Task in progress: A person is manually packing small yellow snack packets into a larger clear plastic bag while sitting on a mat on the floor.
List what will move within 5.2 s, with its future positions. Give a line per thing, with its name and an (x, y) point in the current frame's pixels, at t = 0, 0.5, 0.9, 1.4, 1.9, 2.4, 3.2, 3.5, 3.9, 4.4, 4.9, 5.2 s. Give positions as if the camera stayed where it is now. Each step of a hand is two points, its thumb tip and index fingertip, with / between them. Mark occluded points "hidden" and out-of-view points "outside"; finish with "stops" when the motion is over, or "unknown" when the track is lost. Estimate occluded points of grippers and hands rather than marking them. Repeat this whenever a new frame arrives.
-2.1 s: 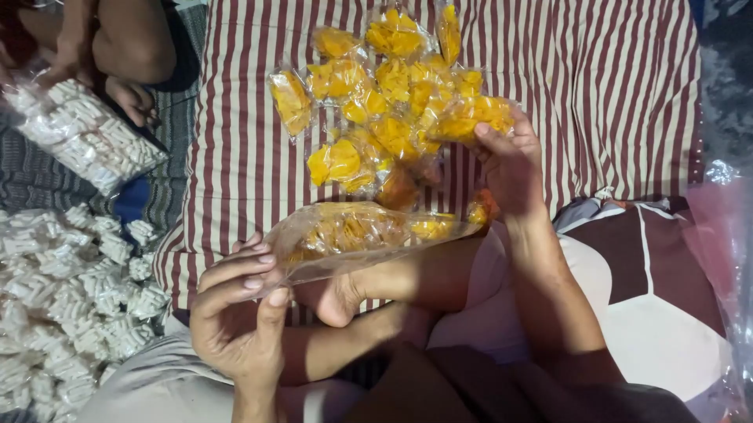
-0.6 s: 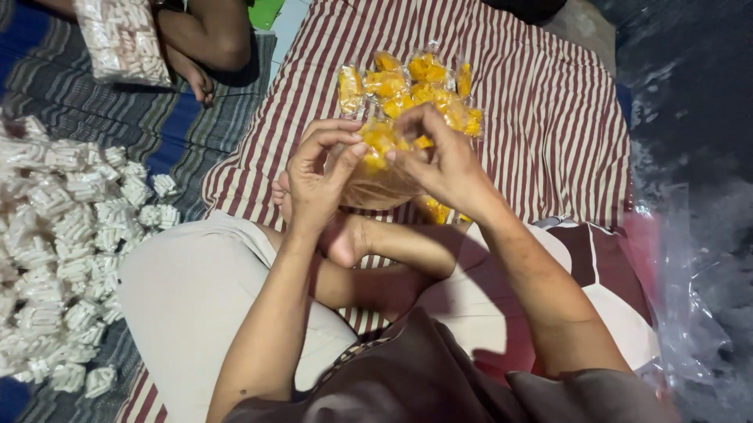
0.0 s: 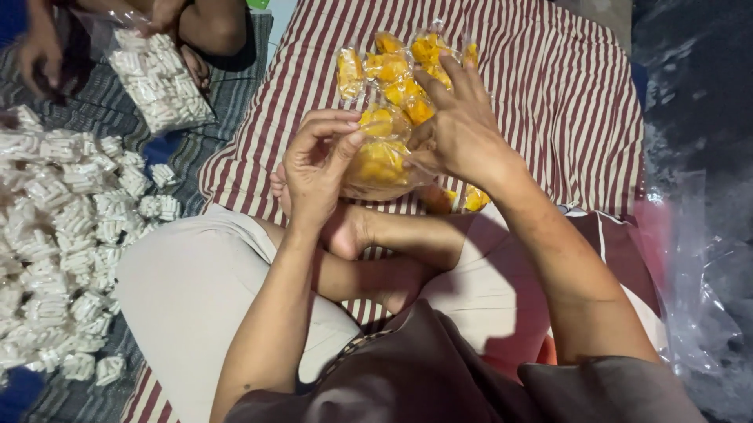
large clear plastic bag of yellow snack packets: (380, 165) (376, 166) (371, 164) (377, 165) (384, 151) (363, 148) (374, 150) (377, 151) (381, 150) (376, 156) (376, 151) (379, 149)
small yellow snack packet: hidden hidden hidden hidden hidden (415, 170) (430, 166) (430, 169) (503, 97) (407, 116) (409, 138) (406, 140)
left hand: (362, 140)/(354, 131) (358, 136)/(350, 128) (375, 188)/(353, 106) (373, 174)/(363, 133) (369, 151)/(353, 126) (352, 111)/(337, 103) (369, 168)/(354, 119) (369, 181)/(352, 111) (373, 181)/(355, 112) (375, 179)/(356, 112) (367, 175)/(352, 108) (365, 169)/(348, 109)
right hand: (411, 160)/(414, 141) (385, 161)/(392, 153) (388, 154)/(398, 141) (399, 160)/(392, 139) (504, 88)/(509, 81) (426, 174)/(440, 160) (426, 176)/(434, 160) (412, 183)/(424, 171) (495, 118)/(519, 87) (417, 140)/(402, 95) (424, 153)/(413, 127) (421, 142)/(423, 136)

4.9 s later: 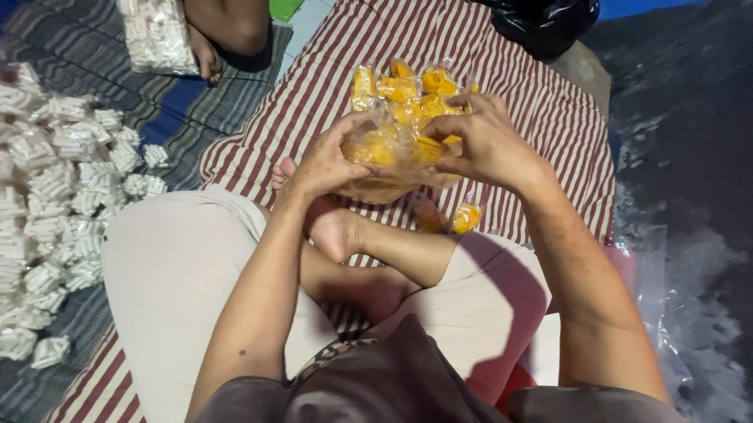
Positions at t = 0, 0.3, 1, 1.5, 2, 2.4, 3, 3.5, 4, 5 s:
large clear plastic bag of yellow snack packets: (391, 159) (393, 157) (389, 154) (390, 160) (385, 161) (389, 165) (388, 167) (392, 165) (403, 142) (397, 191)
small yellow snack packet: (426, 150) (420, 153) (427, 149) (419, 161) (412, 171) hidden hidden hidden hidden hidden
left hand: (376, 180)/(374, 115) (375, 174)/(370, 115) (379, 174)/(378, 117) (382, 171)/(375, 118) (385, 178)/(377, 121) (379, 162)/(367, 130) (382, 150)/(368, 141) (383, 148)/(369, 137) (443, 219)/(420, 155) (357, 136)/(359, 137)
right hand: (436, 167)/(430, 141) (435, 157)/(436, 153) (434, 164)/(427, 146) (436, 155)/(432, 140) (423, 157)/(429, 156) (420, 157)/(445, 107) (414, 165)/(415, 152) (425, 155)/(412, 145) (442, 179)/(425, 172) (476, 148)/(446, 127)

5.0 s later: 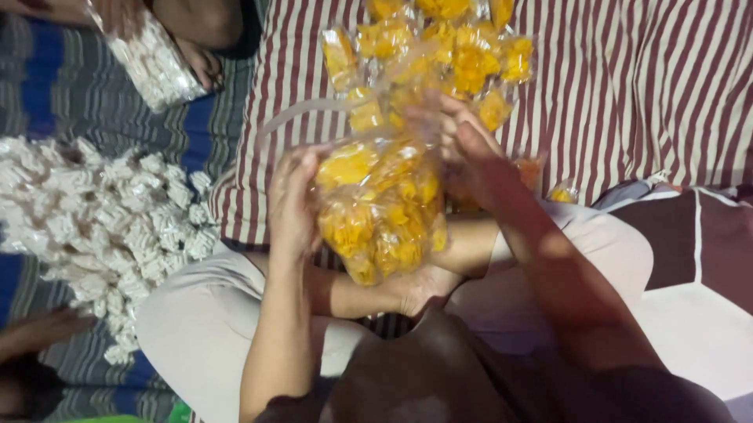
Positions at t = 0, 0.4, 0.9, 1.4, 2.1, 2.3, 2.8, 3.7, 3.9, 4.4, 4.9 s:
large clear plastic bag of yellow snack packets: (379, 202) (374, 203) (370, 198) (368, 192) (367, 188) (366, 189) (367, 164) (403, 159) (408, 158) (423, 168) (419, 172)
small yellow snack packet: (453, 190) (453, 190) (453, 190) (453, 190) (453, 190) (453, 190) (465, 186) (588, 76) (589, 86) (459, 167) (435, 181)
left hand: (308, 156)/(318, 146) (335, 160)/(340, 142) (324, 150)/(329, 133) (323, 138)/(324, 119) (319, 133)/(322, 117) (311, 136)/(314, 120) (307, 140)/(301, 125) (388, 204)/(364, 127) (394, 214)/(367, 133) (405, 222)/(390, 139) (397, 214)/(389, 140)
right hand: (458, 119)/(425, 83) (410, 134)/(404, 136) (403, 144)/(394, 121) (395, 129)/(392, 127) (405, 115)/(393, 100) (455, 89)/(444, 86) (459, 186)/(464, 168) (639, 77)/(602, 50) (625, 110)/(624, 115) (483, 198)/(473, 124) (481, 195)/(447, 166)

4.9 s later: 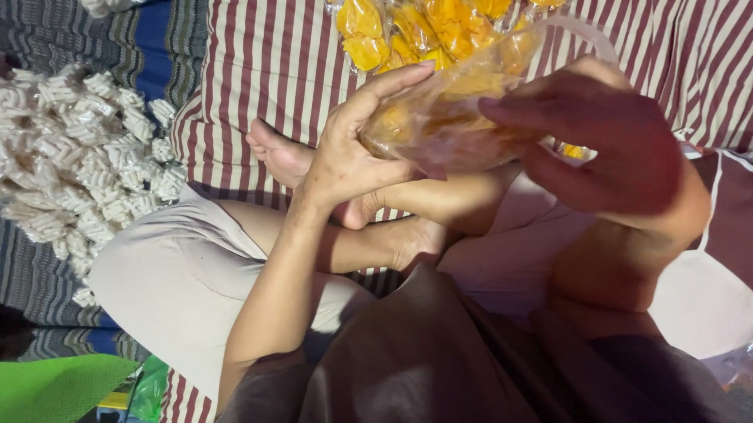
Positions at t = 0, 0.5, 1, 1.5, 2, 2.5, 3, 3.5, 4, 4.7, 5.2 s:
large clear plastic bag of yellow snack packets: (453, 118) (444, 123) (449, 126) (454, 120) (448, 113) (425, 124) (424, 120) stops
left hand: (415, 167)/(419, 73) (448, 184)/(431, 79) (458, 190)/(438, 92) (430, 167)/(432, 84) (398, 117)/(397, 82) (378, 99)/(379, 56) (371, 125)/(383, 73) (368, 109)/(376, 104) (356, 120)/(355, 140) (309, 105)/(286, 51) (376, 131)/(357, 132)
right hand: (526, 153)/(495, 113) (477, 158)/(473, 137) (468, 171)/(456, 142) (474, 222)/(456, 125) (640, 87)/(580, 145) (450, 104)/(456, 78) (455, 94)/(460, 78) (465, 109)/(472, 42) (528, 138)/(491, 149) (513, 143)/(496, 135) (498, 152)/(489, 144)

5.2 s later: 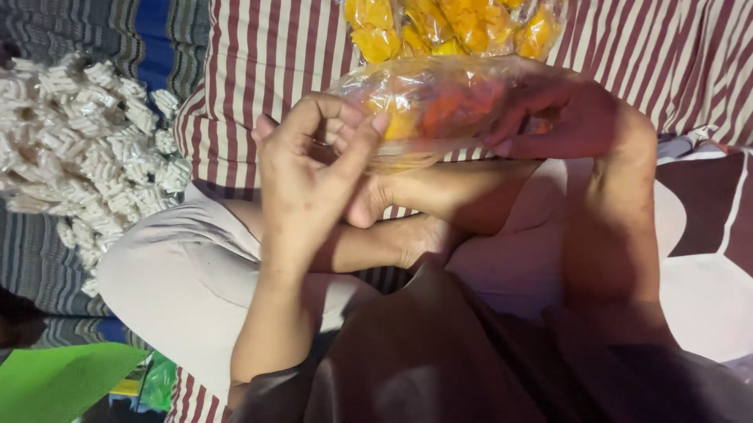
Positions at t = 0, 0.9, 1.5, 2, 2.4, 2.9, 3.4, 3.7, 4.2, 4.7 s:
large clear plastic bag of yellow snack packets: (429, 112) (411, 112) (418, 100) outside outside outside outside outside outside outside
left hand: (381, 129)/(362, 130) (340, 132)/(314, 120) (345, 141)/(332, 114) (331, 145)/(320, 107) (326, 140)/(309, 107) (332, 141)/(314, 106) (339, 145)/(318, 112) (337, 142)/(320, 111) (341, 142)/(323, 112) (341, 143)/(325, 116)
right hand: (508, 150)/(499, 141) (453, 101)/(504, 78) (467, 99)/(480, 44) outside outside outside (745, 141)/outside outside outside outside

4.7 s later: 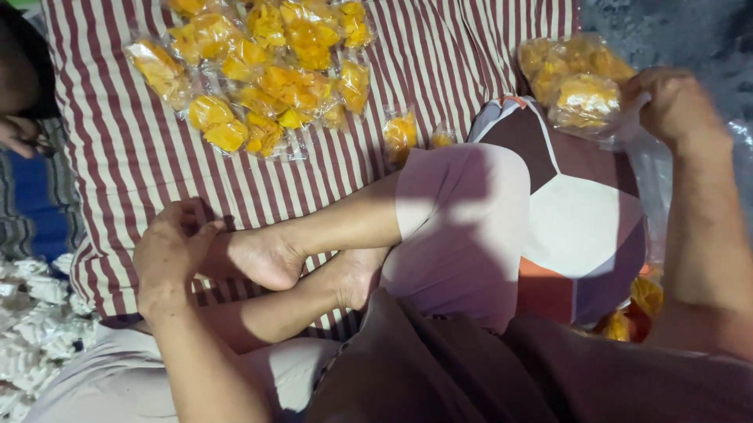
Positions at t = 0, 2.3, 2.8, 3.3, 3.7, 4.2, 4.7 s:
large clear plastic bag of yellow snack packets: (576, 82) (620, 43) (629, 40) (642, 35) (660, 31) (675, 24) (675, 24)
left hand: (220, 227)/(198, 212) (217, 215)/(196, 203) (213, 216)/(196, 207) (222, 213)/(198, 203) stops
right hand: (665, 107)/(632, 94) (723, 10)/outside unknown

